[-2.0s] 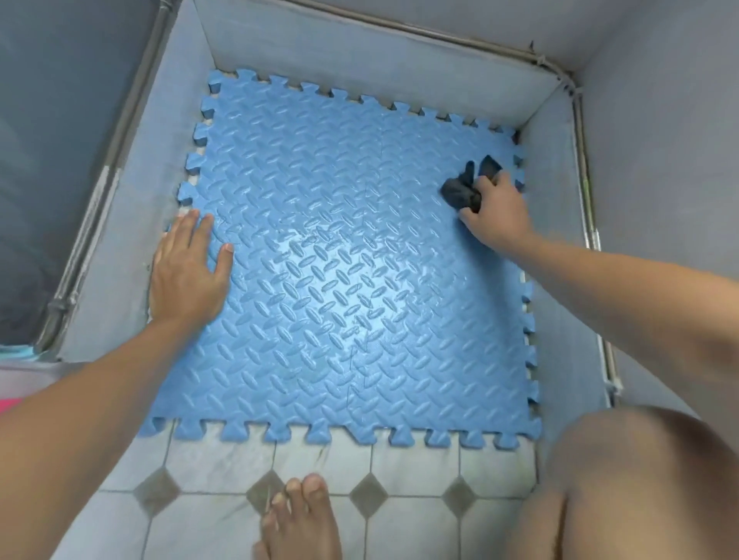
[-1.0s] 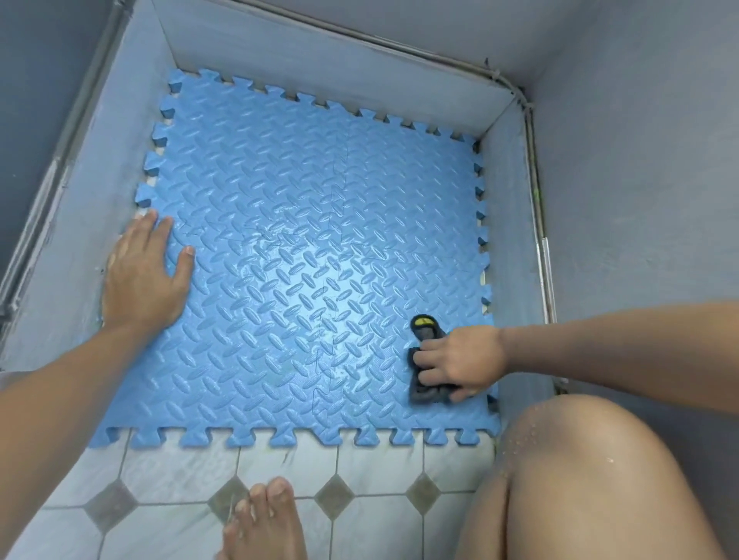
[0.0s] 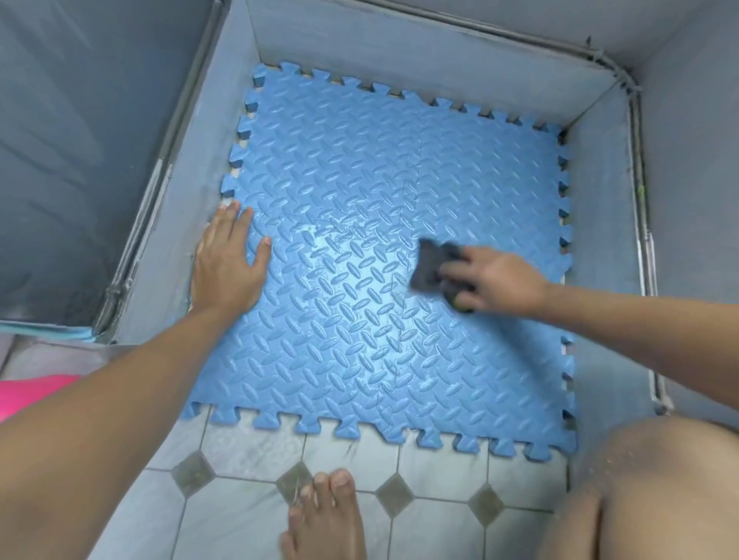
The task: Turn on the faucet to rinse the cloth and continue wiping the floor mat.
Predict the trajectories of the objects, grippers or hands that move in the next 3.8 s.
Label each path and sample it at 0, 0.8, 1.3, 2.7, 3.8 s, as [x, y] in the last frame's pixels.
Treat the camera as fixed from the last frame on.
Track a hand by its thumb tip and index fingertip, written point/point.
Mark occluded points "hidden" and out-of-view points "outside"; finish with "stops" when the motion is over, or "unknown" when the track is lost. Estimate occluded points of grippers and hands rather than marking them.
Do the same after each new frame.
black cloth: [439, 271] [363, 286] [307, 175] [503, 179] [399, 208]
left hand: [263, 238]/[243, 209] [264, 239]/[245, 209] [211, 348]/[190, 312] [280, 232]/[258, 202] [280, 228]/[256, 197]
right hand: [455, 295]/[440, 274] [392, 302]/[374, 284] [317, 192]/[318, 182] [503, 198]/[510, 180] [403, 248]/[396, 229]

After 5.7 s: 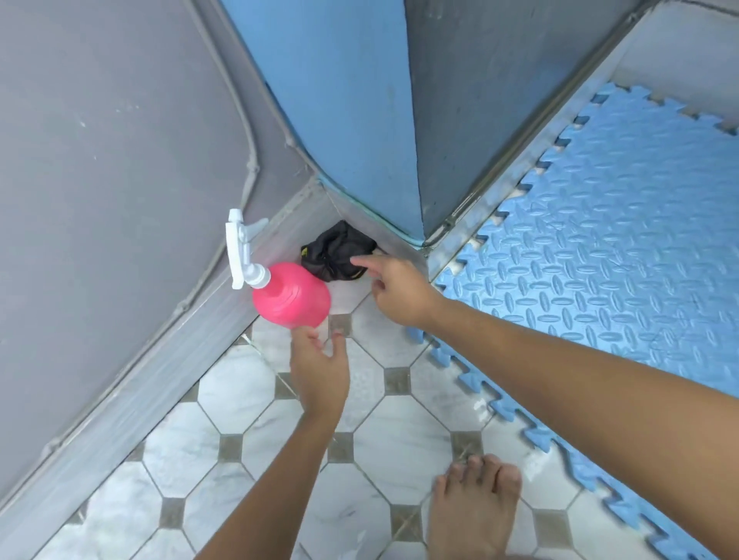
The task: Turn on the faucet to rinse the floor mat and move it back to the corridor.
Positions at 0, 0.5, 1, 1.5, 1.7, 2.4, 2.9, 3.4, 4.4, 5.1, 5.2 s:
blue foam floor mat: [647, 289] [697, 320] [696, 317] [659, 183] [620, 169] [609, 156] [616, 139] [598, 139] [622, 157] [641, 158] [648, 147]
left hand: [338, 328]/[317, 332] [475, 295]/[431, 297] [684, 155]/[610, 175] outside outside outside outside outside outside outside outside
right hand: [384, 282]/[357, 259] [602, 237]/[564, 227] outside unknown

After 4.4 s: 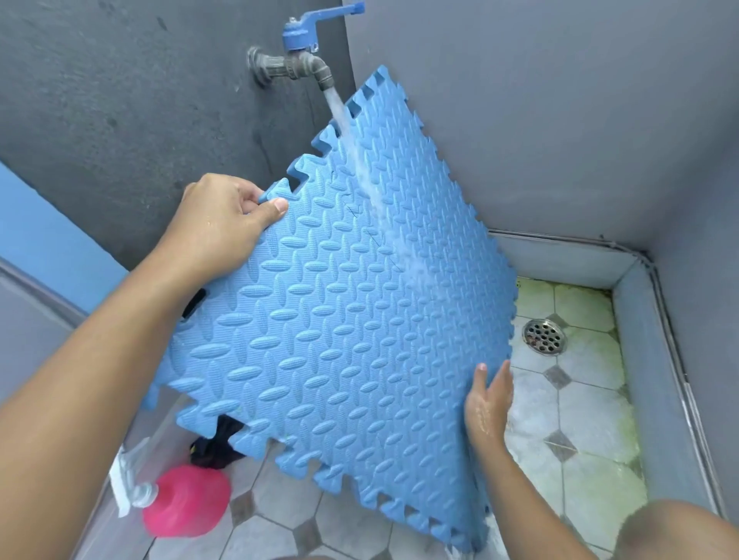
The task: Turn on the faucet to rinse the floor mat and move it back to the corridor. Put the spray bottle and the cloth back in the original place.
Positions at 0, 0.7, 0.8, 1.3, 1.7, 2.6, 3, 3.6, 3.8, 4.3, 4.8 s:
blue foam floor mat: [369, 318] [365, 286] [360, 273] [446, 124] outside hidden hidden hidden hidden outside outside
left hand: [286, 198]/[273, 224] [290, 204]/[285, 222] [289, 207]/[285, 227] [360, 136]/[349, 153] unknown
right hand: [480, 362]/[505, 359] outside/[370, 27] outside/[360, 25] outside/[444, 26] outside/[636, 11] unknown

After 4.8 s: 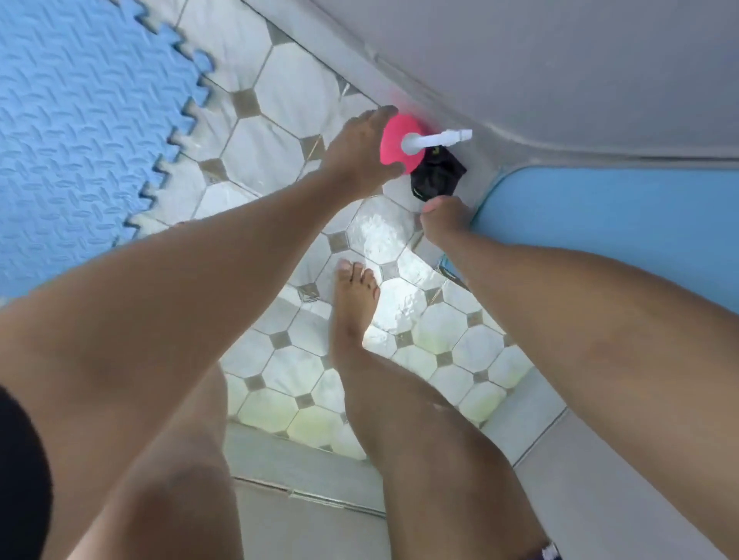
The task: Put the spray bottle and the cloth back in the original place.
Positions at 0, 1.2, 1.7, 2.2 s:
pink spray bottle: [403, 142] hidden hidden outside

